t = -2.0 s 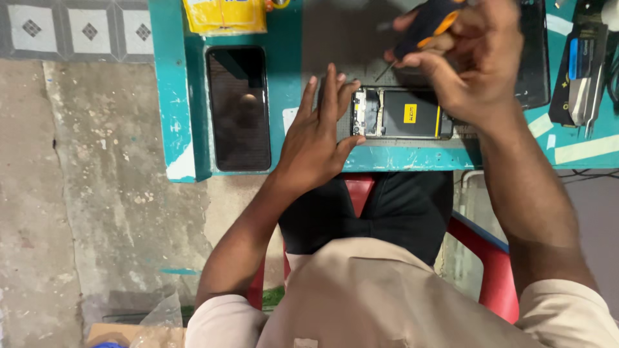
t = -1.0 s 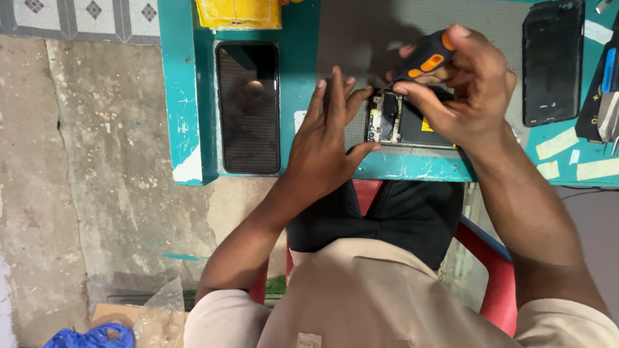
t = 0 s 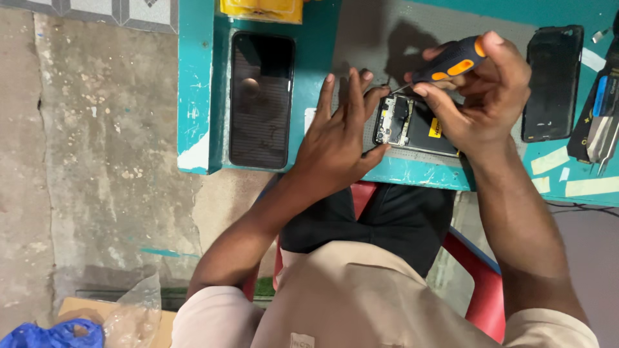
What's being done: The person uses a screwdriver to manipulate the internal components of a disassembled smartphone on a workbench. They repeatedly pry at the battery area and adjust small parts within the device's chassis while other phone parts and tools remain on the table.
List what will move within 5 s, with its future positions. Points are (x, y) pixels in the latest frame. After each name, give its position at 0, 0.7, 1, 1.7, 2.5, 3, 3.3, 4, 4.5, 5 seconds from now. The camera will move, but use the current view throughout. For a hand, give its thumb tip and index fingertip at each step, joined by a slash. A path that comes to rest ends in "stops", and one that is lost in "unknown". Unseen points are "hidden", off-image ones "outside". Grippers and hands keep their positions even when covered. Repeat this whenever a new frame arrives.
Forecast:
black and orange screwdriver: (448, 62) (438, 60) (437, 59) (450, 47) (449, 53) (457, 58) (455, 68) (453, 56) (452, 48) (457, 42)
opened smartphone with yellow-labelled battery: (423, 125) (425, 124) (425, 123) (430, 123) (455, 134) stops
detached black phone back cover: (552, 84) (552, 84) (552, 84) (552, 84) (552, 84) (543, 85) (518, 87) (475, 85) (410, 83) (431, 87)
left hand: (386, 146)/(355, 71) (389, 149)/(349, 71) (392, 151)/(351, 69) (390, 141)/(379, 85) (372, 132)/(389, 111) (558, 135)/(557, 138) (532, 129)/(536, 127) (497, 177)/(592, 154) (362, 149)/(396, 132) (370, 161)/(402, 112)
right hand: (418, 85)/(489, 40) (406, 93)/(472, 41) (406, 89)/(463, 33) (417, 80)/(482, 25) (419, 91)/(479, 32) (415, 93)/(486, 49) (418, 98)/(488, 65) (424, 81)/(483, 46) (421, 70)/(493, 37) (427, 73)/(496, 27)

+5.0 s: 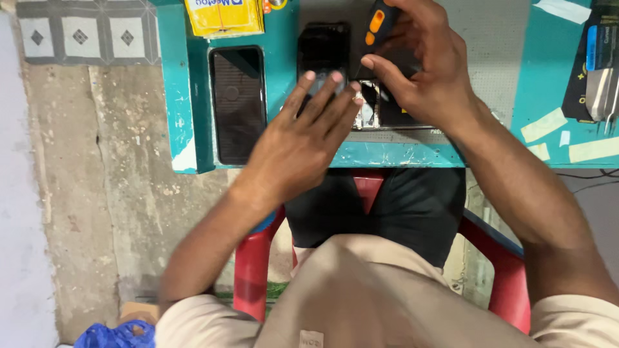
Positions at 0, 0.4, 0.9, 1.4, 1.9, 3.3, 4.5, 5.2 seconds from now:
black and orange screwdriver: (374, 27) (357, 44) (390, 44) (384, 45) (398, 43) (398, 33) (400, 32) (387, 30)
opened smartphone with yellow-labelled battery: (395, 108) (392, 108) (400, 96) (399, 94) (405, 98) (409, 94) stops
detached black phone back cover: (324, 66) (315, 75) stops
left hand: (338, 150)/(353, 100) (361, 135)/(353, 112) (374, 133)/(364, 112) (377, 125)/(348, 69) (374, 129)/(357, 62) (193, 96)/(128, 59) (204, 111)/(125, 56) (359, 137)/(352, 113)
right hand: (365, 60)/(394, 6) (356, 72)/(369, 23) (377, 72)/(407, 18) (372, 69)/(400, 20) (390, 69)/(421, 19) (390, 62)/(418, 14) (395, 59)/(422, 14) (373, 66)/(402, 7)

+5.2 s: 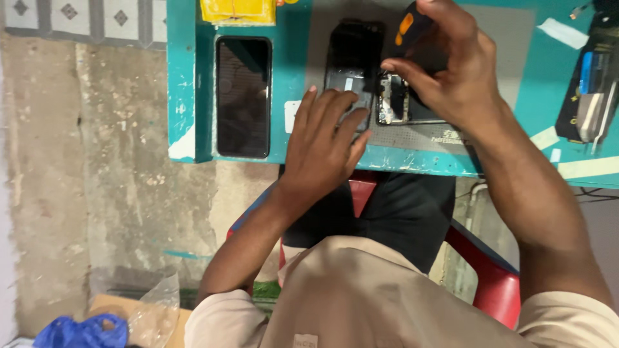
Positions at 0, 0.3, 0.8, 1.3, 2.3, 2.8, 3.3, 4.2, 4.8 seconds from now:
black and orange screwdriver: (409, 29) (417, 25) (417, 23) (421, 19) (455, 18) (430, 32) (419, 37) (410, 45) (407, 45)
left hand: (368, 135)/(364, 111) (388, 162)/(381, 134) (389, 171)/(381, 137) (378, 82)/(378, 64) (378, 69)/(371, 63) (350, 91)/(346, 82) (346, 90)/(342, 81) (337, 91)/(339, 77) (333, 89)/(339, 77)
right hand: (389, 65)/(430, 7) (401, 56)/outside (401, 56)/outside (408, 53)/outside (422, 46)/outside (403, 64)/(446, 5) (397, 67)/(435, 12) (395, 74)/(423, 25) (398, 81)/(422, 24)

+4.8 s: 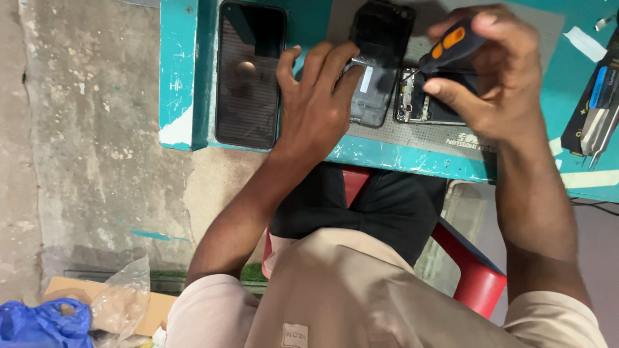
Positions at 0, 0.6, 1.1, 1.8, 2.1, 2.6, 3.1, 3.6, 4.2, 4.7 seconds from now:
black and orange screwdriver: (450, 46) (461, 39) (455, 36) (452, 37) (438, 54) (446, 48) (450, 52) (449, 46) stops
left hand: (348, 81)/(357, 68) (341, 82)/(360, 63) (357, 95)/(376, 82) stops
right hand: (427, 83)/(478, 27) (426, 69)/(491, 14) (428, 66)/(486, 13) (414, 81)/(484, 23) (425, 79)/(467, 35) (417, 85)/(482, 32) (420, 84)/(480, 37) (421, 75)/(475, 33) (416, 86)/(482, 29) (413, 85)/(484, 27)

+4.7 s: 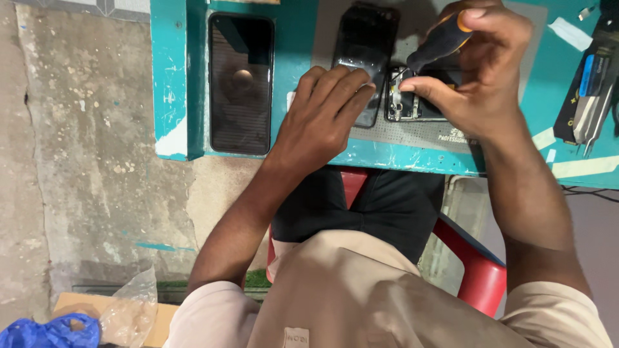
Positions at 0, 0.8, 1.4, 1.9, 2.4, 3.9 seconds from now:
left hand: (351, 100)/(368, 83) (349, 100)/(368, 83) (348, 102)/(368, 83) (350, 102)/(368, 84) (350, 100)/(367, 84) (364, 101)/(369, 83)
right hand: (405, 84)/(469, 25) (411, 81)/(465, 25) (404, 84)/(482, 18) (410, 72)/(478, 9) (406, 71)/(475, 13) (411, 77)/(458, 21)

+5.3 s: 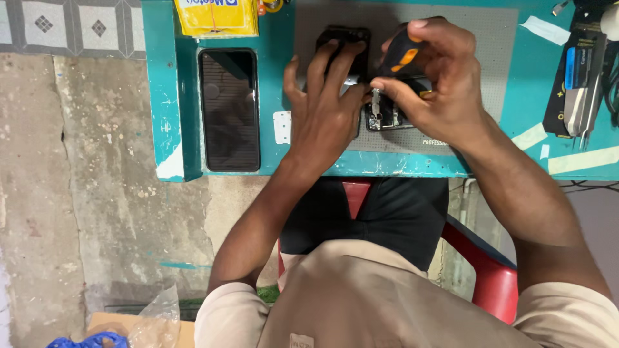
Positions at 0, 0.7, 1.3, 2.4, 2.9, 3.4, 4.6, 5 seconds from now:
black and orange screwdriver: (399, 54) (391, 62) (441, 31) (444, 32) (454, 33) (458, 27) (408, 66) (407, 67)
left hand: (368, 96)/(360, 93) (364, 99)/(355, 97) (360, 97)/(351, 93) (365, 113)/(358, 91) (374, 112)/(363, 97) (343, 136)/(348, 122) (356, 182)/(367, 155) (356, 177)/(367, 155)
right hand: (375, 80)/(414, 24) (376, 92)/(403, 40) (409, 60)/(481, 6) (416, 58)/outside (424, 57)/outside (431, 51)/outside (387, 95)/(429, 47) (386, 95)/(426, 49)

